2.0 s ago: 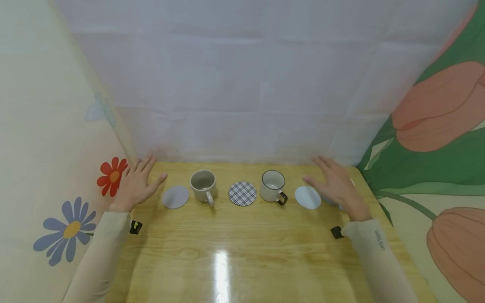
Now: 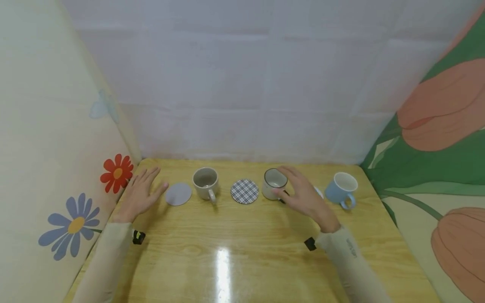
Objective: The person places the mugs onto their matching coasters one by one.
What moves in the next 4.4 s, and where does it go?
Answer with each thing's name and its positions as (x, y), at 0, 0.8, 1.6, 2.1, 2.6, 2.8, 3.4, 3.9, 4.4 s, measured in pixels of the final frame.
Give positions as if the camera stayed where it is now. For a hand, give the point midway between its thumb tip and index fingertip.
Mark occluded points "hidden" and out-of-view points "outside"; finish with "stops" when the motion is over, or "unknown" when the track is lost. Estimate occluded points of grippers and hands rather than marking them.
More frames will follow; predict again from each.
left hand: (164, 177) (168, 183) (170, 188) (172, 189) (173, 191) (174, 192) stops
right hand: (279, 179) (270, 182) (257, 189) (250, 195) (242, 199) (241, 200) (237, 200) (233, 200) (229, 199)

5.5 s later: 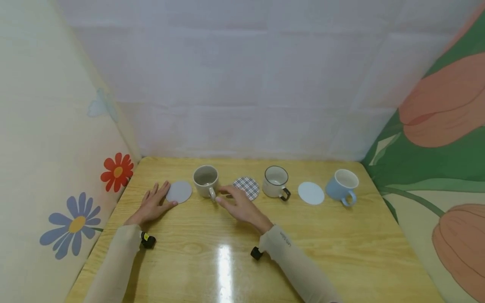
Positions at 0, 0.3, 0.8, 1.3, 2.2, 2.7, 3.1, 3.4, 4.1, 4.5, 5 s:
gray ceramic mug: (207, 181) (207, 181) (207, 181) (207, 181) (206, 181) (207, 181) (206, 181) (204, 182) (201, 181) (199, 180) (193, 180)
right hand: (219, 196) (217, 197) (214, 198) (214, 199) (212, 200) (212, 201) (211, 200) (211, 200) (209, 199) (206, 199) (200, 199)

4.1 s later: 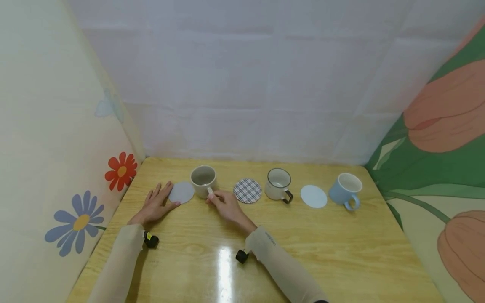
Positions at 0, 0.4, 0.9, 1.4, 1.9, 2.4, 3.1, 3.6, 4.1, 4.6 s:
gray ceramic mug: (204, 182) (202, 180) (196, 181) (192, 180) (189, 180) (185, 180) (182, 181) (181, 181) stops
right hand: (211, 200) (209, 199) (202, 200) (199, 199) (195, 199) (192, 199) (189, 199) (188, 199) stops

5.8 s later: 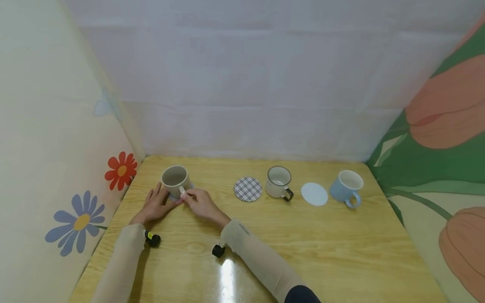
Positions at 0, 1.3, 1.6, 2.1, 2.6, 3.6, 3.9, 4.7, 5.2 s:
left hand: (179, 193) (178, 194) (176, 194) (173, 195) (169, 196) (168, 196) (170, 197) (175, 197) (182, 196)
right hand: (183, 199) (185, 198) (188, 197) (194, 199) (197, 198) (210, 196) (217, 196) (240, 194) (257, 191)

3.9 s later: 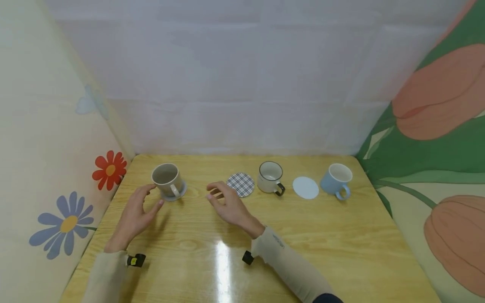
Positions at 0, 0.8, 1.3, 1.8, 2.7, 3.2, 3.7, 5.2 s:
left hand: (161, 195) (166, 196) (173, 194) (185, 193) (206, 189) (217, 188) (221, 187) (232, 183)
right hand: (209, 193) (232, 190) (249, 187) (258, 184) (273, 181) (282, 180) (285, 180) (285, 188)

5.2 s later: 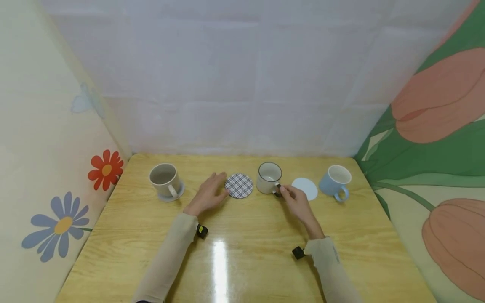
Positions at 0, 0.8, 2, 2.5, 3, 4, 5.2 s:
white mug with black rim and handle: (269, 178) (269, 178) (268, 174) (265, 173) (262, 172) (257, 172) (247, 173)
right hand: (284, 189) (283, 192) (282, 190) (278, 187) (276, 186) (272, 185) (264, 186)

